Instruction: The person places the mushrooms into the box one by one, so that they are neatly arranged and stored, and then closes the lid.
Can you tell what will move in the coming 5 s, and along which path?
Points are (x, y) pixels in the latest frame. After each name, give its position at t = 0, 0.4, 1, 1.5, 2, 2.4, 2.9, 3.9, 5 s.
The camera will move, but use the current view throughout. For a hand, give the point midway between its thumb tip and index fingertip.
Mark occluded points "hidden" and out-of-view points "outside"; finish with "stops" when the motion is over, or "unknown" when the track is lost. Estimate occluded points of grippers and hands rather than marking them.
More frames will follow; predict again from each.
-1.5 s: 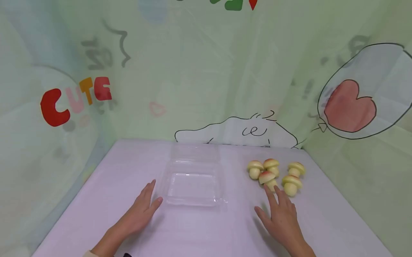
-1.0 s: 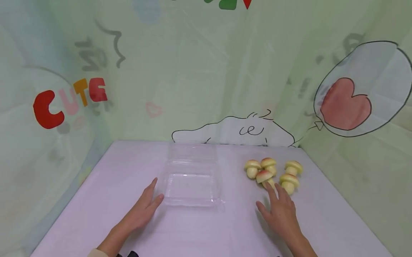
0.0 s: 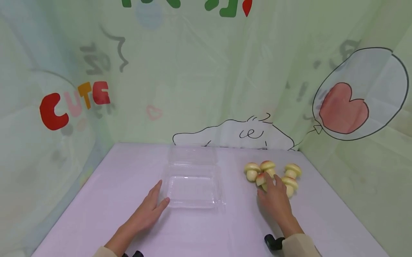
red-capped toy mushroom: (263, 181) (262, 181) (262, 181) (262, 174) (249, 167) (238, 163) (222, 162) (189, 163) (177, 175)
right hand: (273, 182) (273, 182) (275, 180) (274, 174) (260, 167) (248, 164) (233, 162) (199, 164) (188, 174)

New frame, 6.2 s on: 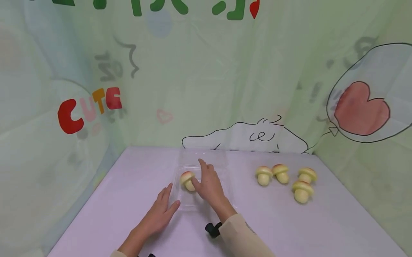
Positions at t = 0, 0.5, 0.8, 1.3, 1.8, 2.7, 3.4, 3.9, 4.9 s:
red-capped toy mushroom: (264, 176) (264, 176) (264, 176) (264, 176) (264, 176) (264, 176) (263, 174) (263, 174) (259, 169)
right hand: (206, 169) (216, 163) (224, 161) (242, 160) (253, 165) (267, 171) (273, 173) (274, 174) (270, 169)

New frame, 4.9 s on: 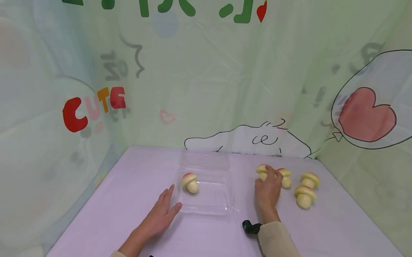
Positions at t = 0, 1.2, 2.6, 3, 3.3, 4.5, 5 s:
red-capped toy mushroom: (263, 172) (244, 164) (217, 168) (210, 173) (206, 178) (207, 187) (208, 188)
right hand: (273, 173) (253, 166) (226, 169) (221, 173) (217, 179) (218, 179) (223, 172)

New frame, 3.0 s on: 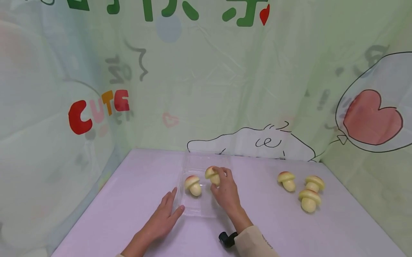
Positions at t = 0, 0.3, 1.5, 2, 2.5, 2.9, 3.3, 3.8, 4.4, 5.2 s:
red-capped toy mushroom: (213, 175) (209, 180) (209, 190) stops
right hand: (224, 176) (220, 181) (221, 182) (226, 175) (238, 167) (246, 165) (260, 166) (272, 167) (285, 170) (311, 180)

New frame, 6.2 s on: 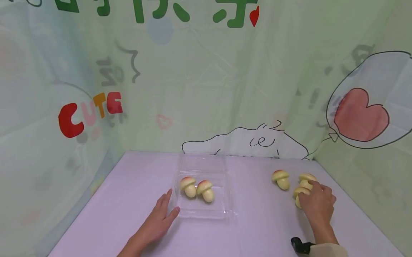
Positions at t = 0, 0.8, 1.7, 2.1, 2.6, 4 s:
red-capped toy mushroom: (301, 196) (300, 195) (300, 195) (299, 195) (300, 192) (284, 180)
right hand: (317, 188) (312, 192) (310, 193) (311, 192) (312, 190) (294, 178)

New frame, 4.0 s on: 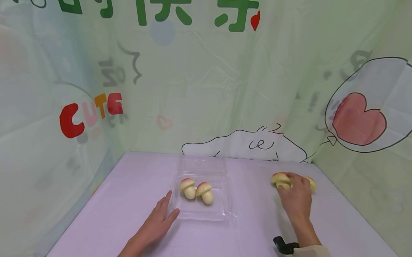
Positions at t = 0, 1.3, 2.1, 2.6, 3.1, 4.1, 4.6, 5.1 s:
red-capped toy mushroom: (283, 182) (250, 177) (230, 180) (222, 182) (218, 185) (217, 188) stops
right hand: (294, 181) (259, 177) (240, 180) (232, 183) (228, 186) (227, 189) stops

